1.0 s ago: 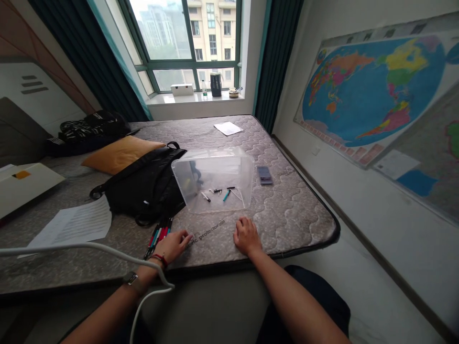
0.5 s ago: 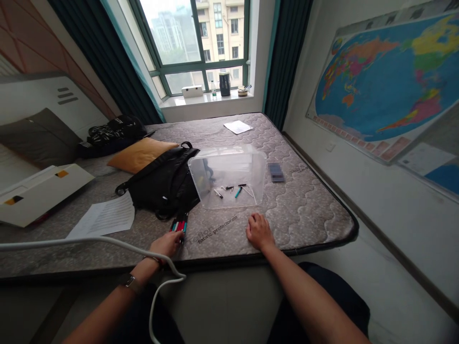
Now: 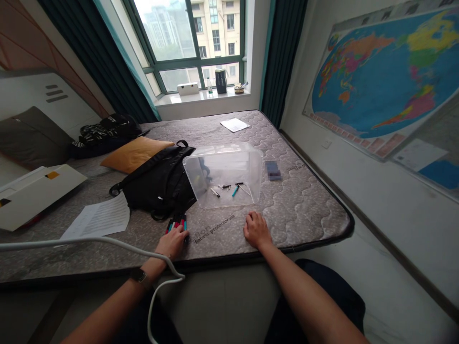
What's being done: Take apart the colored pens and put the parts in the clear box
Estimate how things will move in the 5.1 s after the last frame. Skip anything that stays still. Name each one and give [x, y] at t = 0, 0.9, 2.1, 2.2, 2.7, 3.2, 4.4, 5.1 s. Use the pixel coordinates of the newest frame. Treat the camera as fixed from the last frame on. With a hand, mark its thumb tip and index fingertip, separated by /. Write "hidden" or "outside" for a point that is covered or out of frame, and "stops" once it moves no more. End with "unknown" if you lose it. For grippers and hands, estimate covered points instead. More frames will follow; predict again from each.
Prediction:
teal pen barrel: [185, 227] hidden [220, 226] stops
left hand: [182, 238]/[189, 237] [225, 234]/[225, 231] [218, 233]/[223, 227] [218, 233]/[222, 228] stops
right hand: [247, 225]/[246, 221] [246, 225]/[246, 221] [222, 222]/[226, 233] [223, 221]/[227, 232] [222, 222]/[226, 233] [222, 222]/[227, 234] [223, 223]/[227, 226] [224, 220]/[227, 232]

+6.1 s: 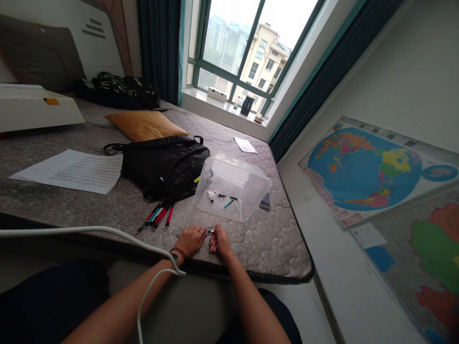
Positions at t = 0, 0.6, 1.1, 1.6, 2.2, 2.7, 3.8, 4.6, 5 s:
teal pen barrel: [209, 230] [208, 231] [207, 230] [207, 230] [207, 231] [207, 230] [214, 226] [204, 222] [209, 232]
left hand: [207, 234]/[206, 234] [207, 234]/[206, 234] [207, 234]/[205, 235] [206, 233]/[205, 234] [207, 233]/[205, 234] [207, 233]/[205, 234] [205, 230]/[203, 230] [200, 233]/[208, 224] [202, 233]/[207, 230]
right hand: [216, 225]/[212, 234] [215, 227]/[214, 235] [214, 231]/[216, 238] [215, 229]/[218, 227] [209, 217]/[209, 216] [214, 215]/[215, 222] [226, 221]/[221, 228] [207, 229]/[208, 237] [216, 224]/[212, 233]

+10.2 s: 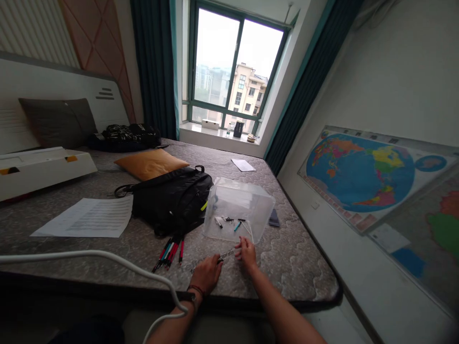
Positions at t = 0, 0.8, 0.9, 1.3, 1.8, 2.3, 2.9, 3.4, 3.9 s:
right hand: [240, 238]/[237, 241] [221, 255]/[221, 269] [222, 254]/[221, 269] [225, 253]/[225, 263] [229, 250]/[228, 263] [229, 252]/[227, 262] stops

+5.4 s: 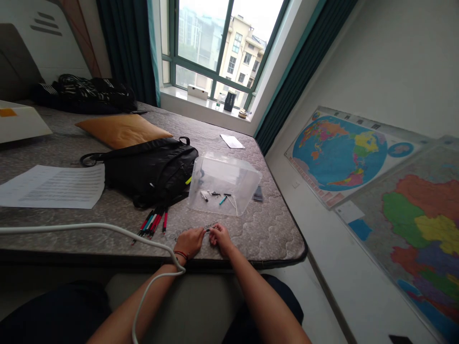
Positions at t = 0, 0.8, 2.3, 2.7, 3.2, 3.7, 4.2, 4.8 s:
black pen grip section: hidden [211, 227] [217, 224] [216, 224] [227, 216] [220, 217] [231, 203] [231, 203]
right hand: [211, 226]/[212, 231] [213, 224]/[213, 231] [221, 221]/[220, 223] [217, 226]/[222, 230] [216, 225]/[224, 216] [219, 220]/[222, 218] [218, 221]/[216, 225] [211, 226]/[212, 230]

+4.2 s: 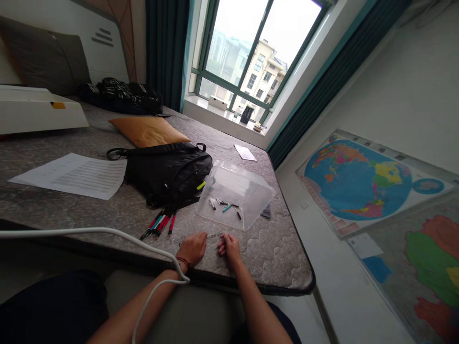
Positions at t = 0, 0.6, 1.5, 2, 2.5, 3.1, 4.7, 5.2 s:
teal pen barrel: [206, 237] [209, 239] [205, 235] [207, 237] [209, 239] [207, 237] hidden [215, 234]
thin white ink refill: [213, 236] [213, 237] [214, 233] [213, 236] [219, 238] [217, 252] hidden hidden
right hand: [225, 232]/[221, 236] [217, 236]/[217, 241] [224, 235]/[225, 232] [216, 237]/[216, 237] [231, 232]/[227, 236] [219, 235]/[219, 243] [204, 241]/[206, 242] [224, 231]/[223, 234]

